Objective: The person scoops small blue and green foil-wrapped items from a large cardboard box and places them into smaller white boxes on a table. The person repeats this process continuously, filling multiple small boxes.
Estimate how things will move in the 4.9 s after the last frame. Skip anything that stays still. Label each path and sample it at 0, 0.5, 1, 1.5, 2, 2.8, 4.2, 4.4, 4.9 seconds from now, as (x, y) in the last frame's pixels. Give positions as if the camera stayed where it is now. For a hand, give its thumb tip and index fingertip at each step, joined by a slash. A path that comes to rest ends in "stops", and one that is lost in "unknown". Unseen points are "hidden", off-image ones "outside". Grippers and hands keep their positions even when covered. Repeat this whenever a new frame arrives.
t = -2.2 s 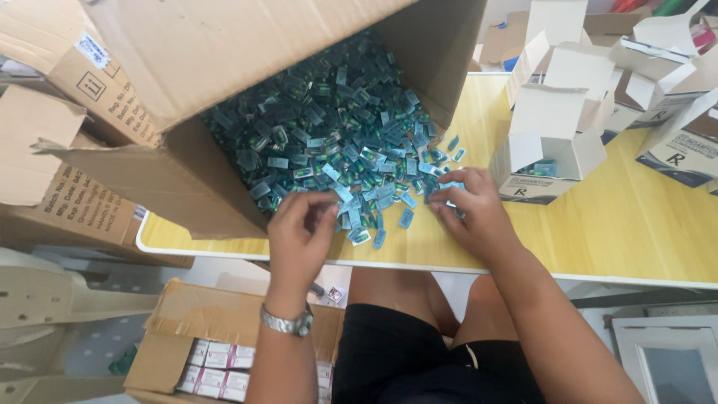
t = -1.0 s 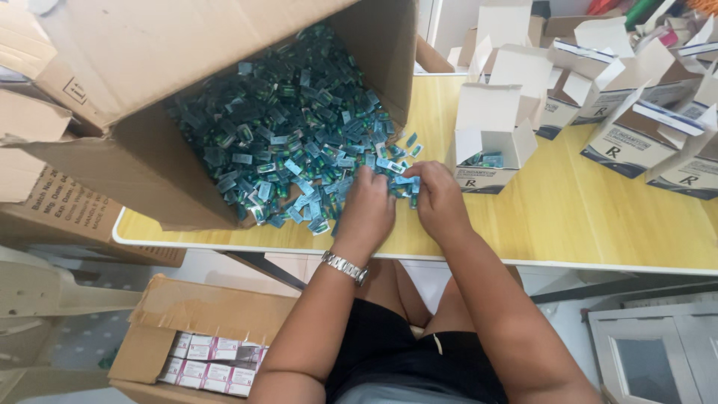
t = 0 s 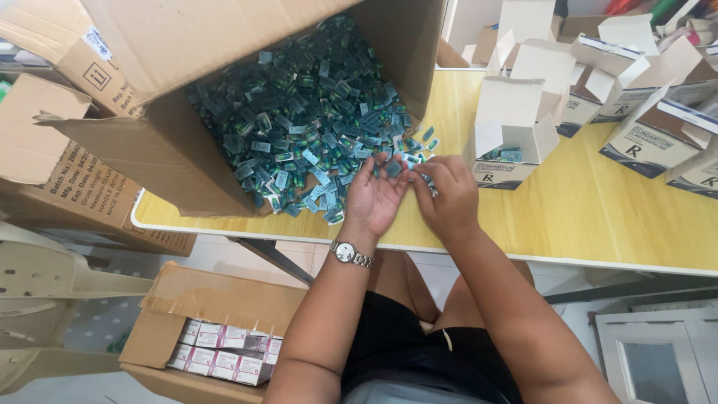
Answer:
small white Rx carton with blue packets: (507, 151) (507, 151) (507, 151) (507, 151) (507, 151) (507, 151) (505, 156) (548, 160) (583, 168)
handful of blue-green foil packets: (388, 169) (368, 164) (349, 162) (369, 182) (387, 192) (464, 211) hidden hidden hidden
left hand: (368, 157)/(382, 157) (351, 152)/(364, 147) (328, 150)/(340, 145) (345, 165)/(362, 160) (370, 170)/(385, 154) (484, 209)/(483, 178) (493, 194)/(472, 137) (469, 193)/(456, 141) (433, 201)/(423, 170)
right hand: (410, 172)/(417, 167) (395, 253)/(383, 258) (353, 295)/(341, 283) (431, 205)/(436, 191) (431, 217)/(431, 209) (477, 191)/(456, 180) (516, 178)/(522, 168) (566, 180)/(579, 177) (480, 188)/(473, 176)

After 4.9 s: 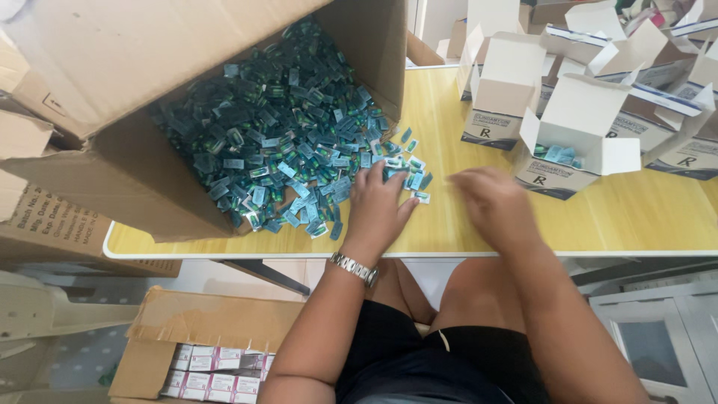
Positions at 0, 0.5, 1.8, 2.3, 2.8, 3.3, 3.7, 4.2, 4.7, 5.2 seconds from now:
handful of blue-green foil packets: hidden hidden hidden (445, 135) (445, 140) (445, 145) (439, 150) (432, 155) (425, 160) (422, 124)
left hand: (415, 203)/(403, 173) (413, 167)/(410, 166) (393, 151)/(390, 145) (396, 153)/(393, 147) (398, 156)/(395, 149) (396, 156)/(394, 149) (399, 156)/(397, 148) (399, 157)/(395, 149) (405, 159)/(401, 150) (406, 172)/(389, 147)
right hand: (461, 187)/(453, 176) (423, 147)/(419, 143) (415, 176)/(419, 167) (457, 133)/(456, 134) (418, 168)/(426, 155) (451, 135)/(448, 135) (418, 158)/(418, 146) (418, 153)/(426, 148) (430, 136)/(416, 144) (415, 130)/(410, 117)

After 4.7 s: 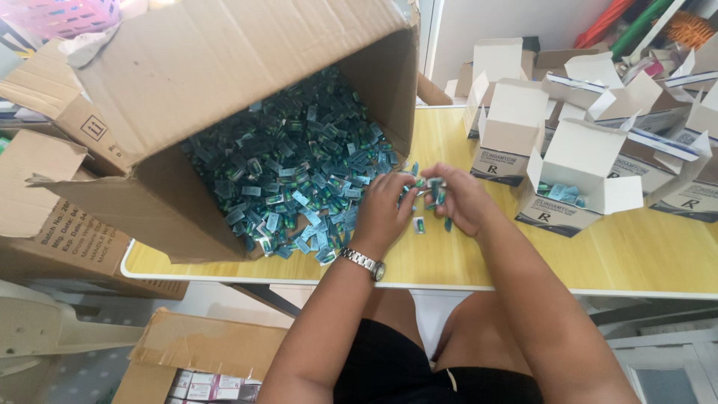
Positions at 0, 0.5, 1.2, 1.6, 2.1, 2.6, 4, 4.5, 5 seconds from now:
handful of blue-green foil packets: (434, 191) (432, 156) (426, 178) (425, 171) (469, 168) (563, 177) hidden hidden hidden
left hand: (415, 189)/(412, 181) (416, 202)/(401, 178) (407, 198)/(392, 177) (409, 197)/(397, 178) (411, 200)/(410, 197) (408, 200)/(407, 197) (400, 195)/(400, 193) stops
right hand: (440, 168)/(426, 175) (425, 162)/(421, 149) (413, 180)/(413, 175) (427, 155)/(420, 162) (467, 143)/(456, 143) (548, 165)/(553, 167) (430, 179)/(429, 186) (420, 189)/(423, 186) (419, 195)/(420, 185)

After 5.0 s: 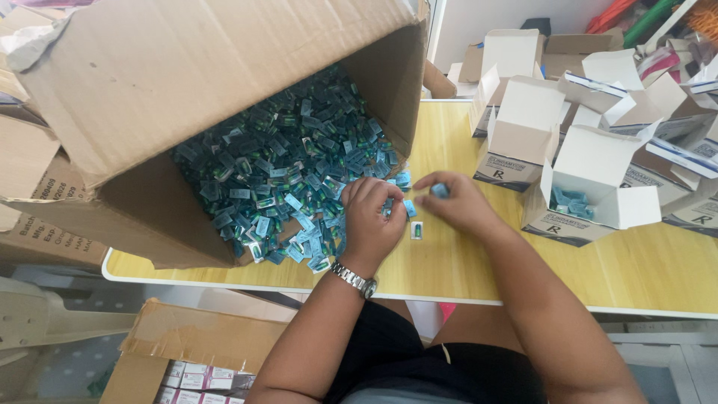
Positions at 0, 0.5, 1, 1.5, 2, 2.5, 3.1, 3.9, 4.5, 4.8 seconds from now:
small white Rx carton with blue packets: (572, 203) (572, 203) (572, 203) (572, 203) (572, 203) (507, 216) (445, 155) stops
handful of blue-green foil packets: (439, 191) (450, 183) (429, 216) (471, 207) hidden hidden hidden hidden hidden hidden
left hand: (398, 202)/(398, 199) (396, 201)/(397, 198) (396, 201)/(397, 198) (400, 202)/(401, 200) (399, 201)/(400, 200) (386, 193)/(383, 192) (376, 193)/(374, 191) (381, 186)/(377, 176) (368, 188)/(368, 185) (368, 197)/(369, 184)
right hand: (418, 199)/(420, 188) (443, 181)/(444, 173) (415, 236)/(415, 224) (449, 217)/(453, 206) (557, 190)/(554, 174) (480, 228)/(477, 217) (442, 178)/(429, 167) (393, 202)/(393, 189) (384, 227)/(390, 208) (393, 208)/(398, 211)

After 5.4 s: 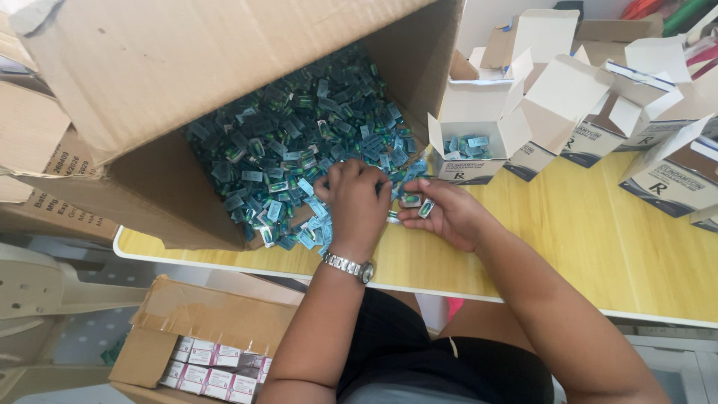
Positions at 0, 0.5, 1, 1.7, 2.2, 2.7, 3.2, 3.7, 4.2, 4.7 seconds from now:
left hand: (389, 187)/(385, 185) (408, 188)/(405, 186) (393, 193)/(394, 188) (395, 198)/(388, 193) (398, 193)/(388, 188) (397, 193)/(387, 196) (397, 214)/(384, 212) (378, 213)/(371, 200) (416, 200)/(418, 187) (395, 208)/(388, 202)
right hand: (426, 179)/(407, 189) (438, 168)/(411, 188) (437, 176)/(419, 185) (406, 213)/(410, 208) (436, 173)/(413, 182) (440, 168)/(410, 179) (442, 165)/(412, 178) (438, 166)/(409, 181) (442, 167)/(413, 175) (441, 167)/(410, 182)

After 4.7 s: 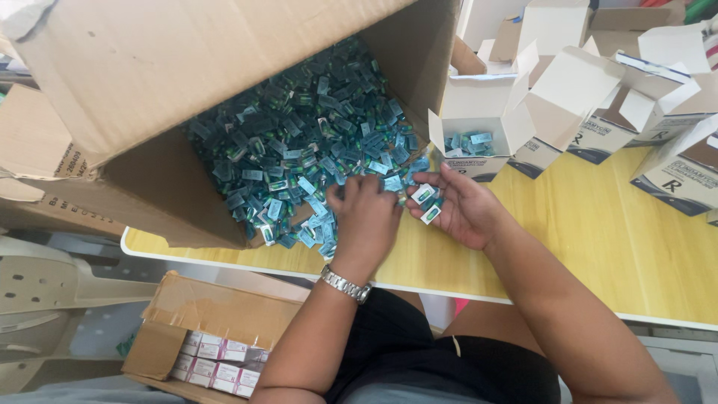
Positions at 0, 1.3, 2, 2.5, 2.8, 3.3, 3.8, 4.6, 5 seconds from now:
handful of blue-green foil packets: (427, 203) (427, 204) (430, 204) (431, 203) (430, 204) (432, 204) (430, 204) (437, 205) (502, 102)
left hand: (400, 206)/(392, 200) (395, 206)/(395, 200) (386, 204)/(386, 200) (392, 209)/(393, 204) (400, 205)/(397, 198) (377, 199)/(382, 189) (382, 206)/(370, 191) (432, 211)/(426, 182) (407, 219)/(397, 201)
right hand: (447, 164)/(415, 179) (448, 163)/(416, 180) (451, 163)/(419, 179) (450, 164)/(417, 181) (448, 165)/(417, 182) (446, 164)/(414, 183) (447, 164)/(416, 182) (440, 175)/(421, 182) (509, 72)/(502, 72)

